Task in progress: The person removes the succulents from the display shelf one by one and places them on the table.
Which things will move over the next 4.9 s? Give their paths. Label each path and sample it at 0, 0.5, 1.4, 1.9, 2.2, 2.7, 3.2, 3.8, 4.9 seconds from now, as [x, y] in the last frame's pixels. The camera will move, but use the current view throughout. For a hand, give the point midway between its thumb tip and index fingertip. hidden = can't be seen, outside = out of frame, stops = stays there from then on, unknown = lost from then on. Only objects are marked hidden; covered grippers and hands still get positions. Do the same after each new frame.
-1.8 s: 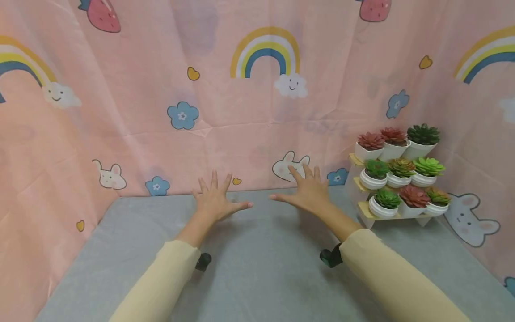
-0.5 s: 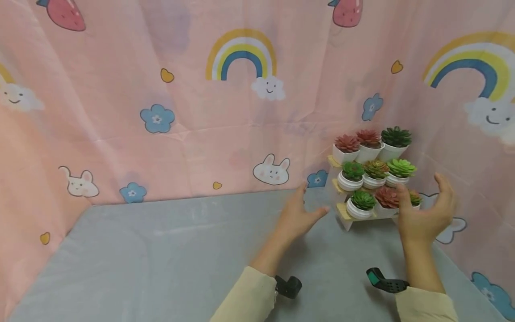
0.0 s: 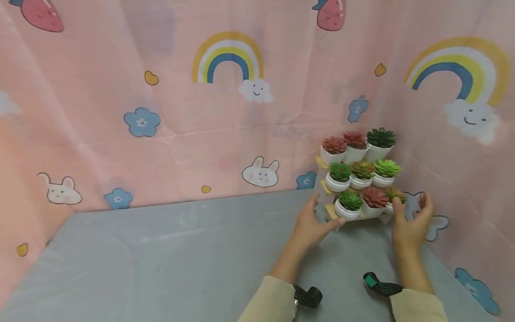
wooden tiered display shelf with succulents: [357, 188] [359, 188] [356, 189] [356, 191] [356, 190] [347, 189] [329, 186] stops
green succulent in round white pot: [348, 206] [349, 205] [340, 206] [338, 206] [338, 206] [328, 204] [311, 203] [309, 203] [306, 203]
pink succulent in angular white pot: [374, 202] [374, 201] [367, 205] [367, 208] [367, 207] [357, 205] [340, 204] stops
orange-green succulent in round white pot: [394, 199] [395, 200] [390, 209] [390, 210] [390, 211] [380, 208] [364, 205] [362, 206] [357, 205]
left hand: [337, 204] [348, 212] [338, 210] [336, 211] [336, 212] [327, 210] [311, 209] stops
right hand: [416, 194] [399, 200] [382, 209] [379, 212] [379, 213] [371, 211] [355, 209] stops

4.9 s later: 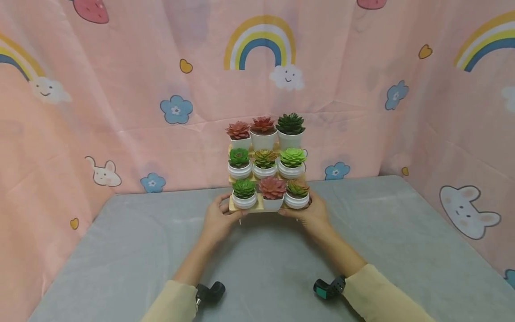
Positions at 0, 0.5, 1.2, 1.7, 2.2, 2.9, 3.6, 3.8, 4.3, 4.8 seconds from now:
green succulent in round white pot: [244, 194] [243, 195] [242, 197] [243, 197] [243, 197] [243, 196] [243, 195] [243, 195] [240, 195] [205, 179]
left hand: [248, 201] [247, 202] [247, 203] [246, 203] [246, 203] [246, 197] [255, 193] [254, 194] [251, 195] [216, 180]
right hand: [294, 199] [295, 199] [298, 198] [304, 199] stops

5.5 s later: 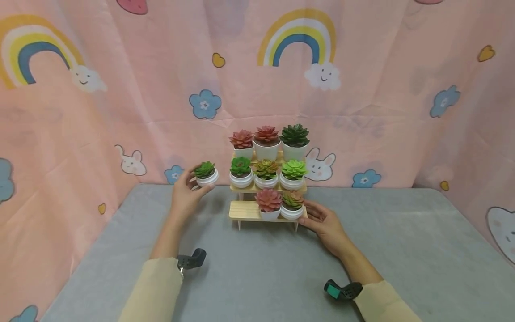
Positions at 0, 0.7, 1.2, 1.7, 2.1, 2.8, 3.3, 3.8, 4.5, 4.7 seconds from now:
green succulent in round white pot: [206, 174] [217, 180] [218, 186] stops
left hand: [216, 174] [226, 181] [227, 186] [227, 188] [228, 188] [225, 167] [237, 160] [271, 190] [281, 206] [280, 207]

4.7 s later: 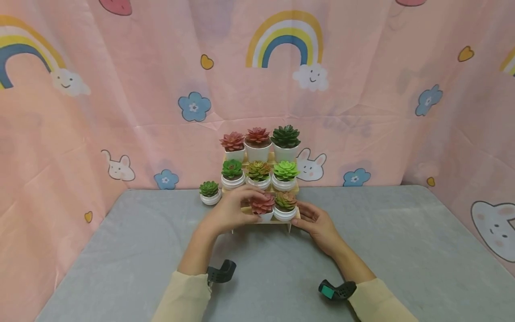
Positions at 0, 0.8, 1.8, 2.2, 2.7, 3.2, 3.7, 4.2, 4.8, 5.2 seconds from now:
pink succulent in angular white pot: [263, 207] [255, 204] [195, 174] [187, 179] [185, 188] [188, 193] stops
left hand: [273, 209] [265, 205] [205, 174] [199, 178] [197, 186] [199, 191] [201, 192] [203, 190] [204, 182] [228, 171]

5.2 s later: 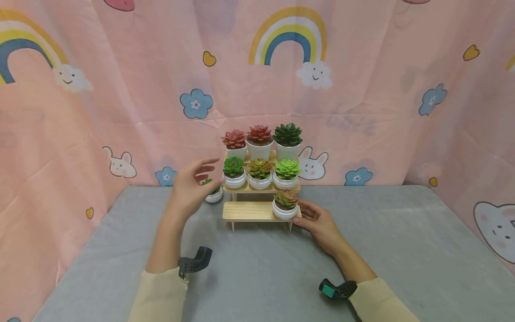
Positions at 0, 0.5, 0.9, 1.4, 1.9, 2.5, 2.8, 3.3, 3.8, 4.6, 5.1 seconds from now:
orange-green succulent in round white pot: [285, 205] [285, 205] [285, 205] [285, 206] [285, 205] [285, 205] [285, 205] [286, 206] [286, 205] [288, 195] [256, 173]
left hand: [230, 169] [269, 184] [286, 196] [293, 204] [296, 205] [298, 207] [297, 207] [298, 207] [298, 207] [299, 198] [268, 175]

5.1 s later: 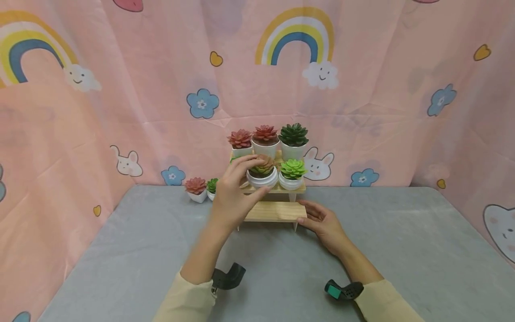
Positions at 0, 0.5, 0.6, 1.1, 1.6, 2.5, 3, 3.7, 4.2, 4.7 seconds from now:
orange-green succulent in round white pot: [262, 173] [218, 158] [211, 157] [190, 159] [178, 166] [170, 183] [171, 191] [174, 194] stops
left hand: [274, 175] [231, 159] [224, 158] [203, 159] [191, 165] [184, 180] [184, 188] [187, 192] stops

